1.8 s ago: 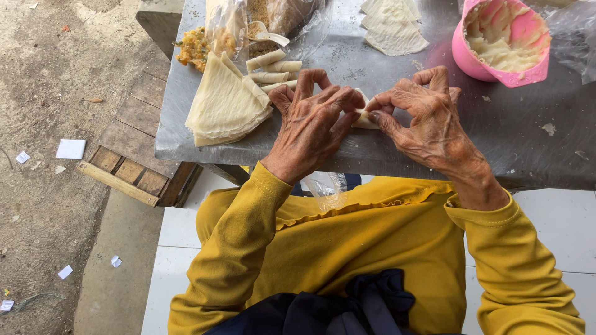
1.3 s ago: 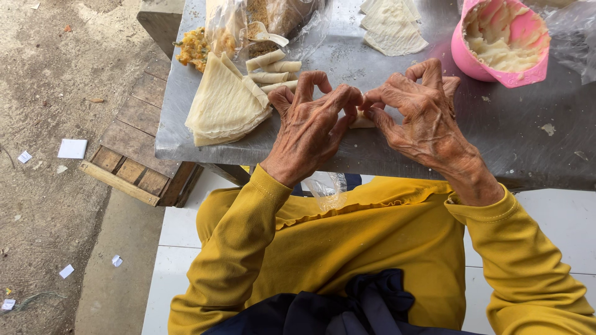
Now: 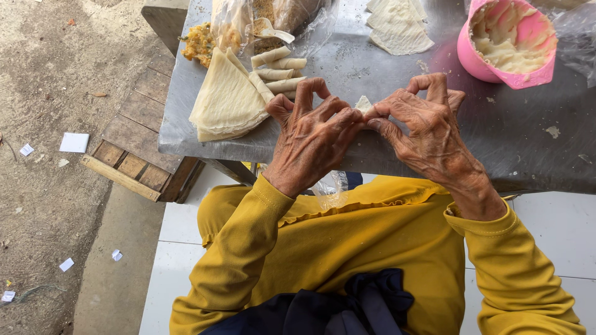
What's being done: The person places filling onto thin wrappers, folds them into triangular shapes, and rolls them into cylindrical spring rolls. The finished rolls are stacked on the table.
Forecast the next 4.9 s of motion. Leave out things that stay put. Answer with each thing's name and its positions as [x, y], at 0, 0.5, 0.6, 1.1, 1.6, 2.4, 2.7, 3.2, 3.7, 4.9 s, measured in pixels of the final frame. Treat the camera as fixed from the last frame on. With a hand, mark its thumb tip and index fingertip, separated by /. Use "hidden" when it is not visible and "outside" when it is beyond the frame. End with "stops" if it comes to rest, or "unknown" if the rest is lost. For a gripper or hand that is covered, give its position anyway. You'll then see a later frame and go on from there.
thin pale spring roll wrapper: [364, 111] [366, 107] [367, 107] [366, 104] [367, 103] [363, 83] [364, 72] [361, 60] [295, 66] [273, 62]
left hand: [360, 129]/[359, 119] [361, 125]/[361, 113] [360, 124]/[361, 113] [356, 121]/[359, 107] [349, 116]/[360, 104] [323, 104]/[326, 62] [318, 105]/[314, 57] [301, 101]/[276, 75] [245, 107]/[216, 99] [351, 51]/outside
right hand: [369, 127]/[371, 116] [370, 127]/[374, 114] [370, 125]/[375, 114] [373, 116]/[377, 110] [368, 113]/[376, 105] [362, 105]/[369, 71] [362, 102]/[369, 58] [371, 76]/[372, 57] [301, 73]/[307, 64] outside

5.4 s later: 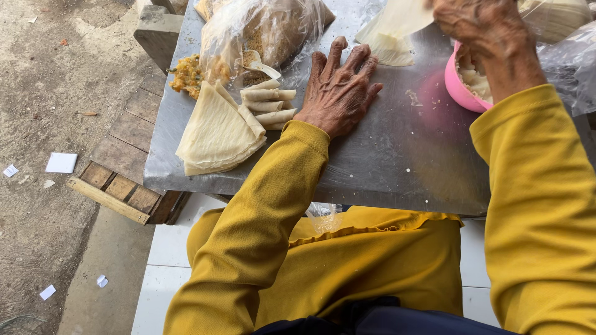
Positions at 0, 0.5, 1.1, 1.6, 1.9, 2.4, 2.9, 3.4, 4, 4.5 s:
thin pale spring roll wrapper: hidden hidden [363, 99] [357, 155] [362, 159] stops
white plastic spoon: [261, 65] [261, 65] [261, 65] [261, 65] [261, 65] [261, 57] [261, 48] [263, 39] [280, 47] [300, 65]
left hand: [377, 88]/[370, 57] [375, 93]/[369, 60] [335, 109]/[348, 59] [325, 197]/[320, 183] [324, 201]/[319, 187] [321, 199]/[314, 186] [320, 198]/[316, 182] [322, 195]/[317, 179] [323, 193]/[317, 173] [327, 188]/[315, 161]

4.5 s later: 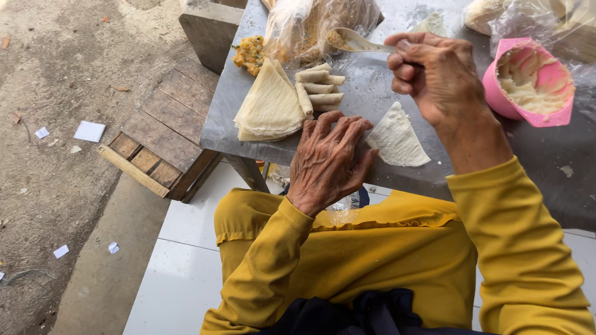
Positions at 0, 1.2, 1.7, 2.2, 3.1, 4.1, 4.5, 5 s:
white plastic spoon: [359, 43] [324, 38] [367, 42] [427, 135] [431, 139] [332, 50] stops
left hand: [374, 154]/[367, 126] [374, 155]/[366, 125] [376, 156]/[365, 122] [376, 156]/[368, 133] [377, 153]/[372, 142] [381, 150]/[376, 146] [388, 149]/[380, 145] [395, 151]/[393, 144]
right hand: [403, 46]/[393, 42] [344, 20]/[335, 25] [412, 41]/[402, 37] [476, 136]/[465, 135] [477, 147]/[472, 145] [437, 167]/[448, 164] [426, 161]/[435, 160] [413, 161]/[418, 156]

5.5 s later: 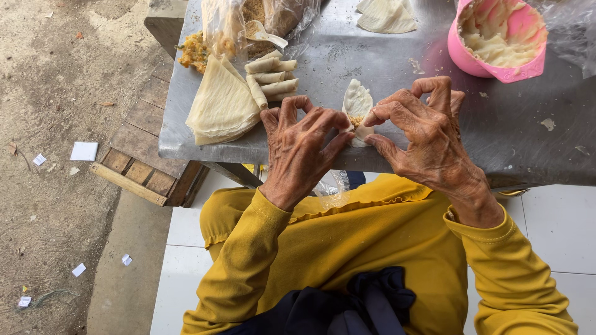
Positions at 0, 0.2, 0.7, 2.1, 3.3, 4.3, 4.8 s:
thin pale spring roll wrapper: [358, 115] [358, 115] [357, 115] [359, 109] [356, 109] [355, 106] [355, 103]
left hand: [352, 136]/[344, 128] [346, 145]/[347, 135] [345, 138]/[348, 129] [349, 115]/[348, 105] [346, 127]/[347, 118] [349, 122]/[349, 108] [345, 123]/[353, 111]
right hand: [364, 142]/[370, 125] [365, 143]/[366, 132] [358, 159]/[366, 134] [372, 120]/[373, 106] [361, 134]/[363, 118] [363, 118]/[370, 114] [364, 118]/[369, 110]

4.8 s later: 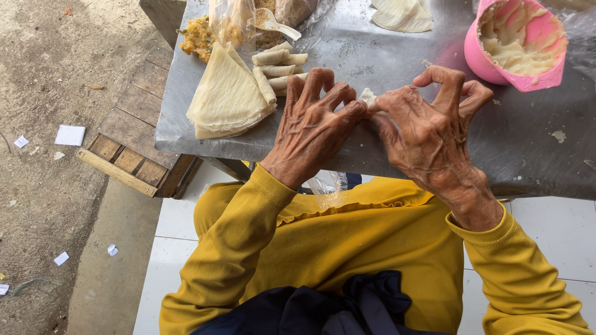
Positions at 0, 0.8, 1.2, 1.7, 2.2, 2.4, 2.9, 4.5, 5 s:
thin pale spring roll wrapper: [368, 101] [368, 99] [370, 97] [361, 86] [357, 70] [359, 64] [268, 68] [273, 74] [273, 74]
thin pale spring roll wrapper: hidden hidden hidden hidden hidden hidden hidden outside [362, 118]
left hand: [357, 121]/[366, 110] [352, 115]/[361, 103] [351, 112]/[364, 92] [314, 96]/[341, 50] [250, 91]/[213, 90] [228, 98]/[189, 101] [222, 93]/[187, 88] [375, 36]/outside [339, 139]/[342, 128]
right hand: [377, 117]/[382, 110] [380, 108]/[386, 105] [387, 99]/[384, 97] [374, 103]/[377, 82] [363, 90]/[369, 54] [369, 79]/[370, 65] [279, 67]/[278, 52] outside [373, 144]/[376, 132]

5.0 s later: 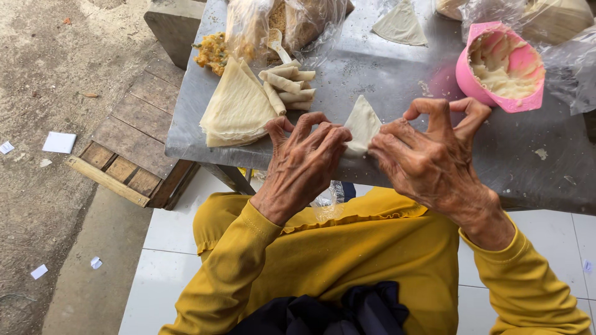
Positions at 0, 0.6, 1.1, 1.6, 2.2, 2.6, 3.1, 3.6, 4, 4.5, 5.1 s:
thin pale spring roll wrapper: [362, 128] [367, 140] stops
white plastic spoon: [278, 47] [278, 47] [282, 31] [285, 13] [377, 71] [393, 131] [392, 134] [392, 134] [391, 135] [389, 138] [395, 128]
left hand: [343, 146]/[347, 136] [339, 167]/[339, 149] [337, 169]/[333, 143] [338, 168]/[334, 142] [343, 169]/[329, 140] [342, 169]/[331, 143] [340, 164]/[333, 148] [339, 159]/[334, 150] [337, 157]/[333, 153] [338, 157]/[333, 150] [335, 154]/[333, 147]
right hand: [374, 152]/[377, 141] [306, 64]/[307, 45] [292, 6]/[289, 1] [299, 5]/[289, 2] [425, 73]/[410, 68] [432, 129]/[422, 126] [430, 135]/[423, 135] [430, 135]/[423, 138] [429, 137]/[423, 137] [424, 141]/[420, 139] [433, 135]/[427, 134]

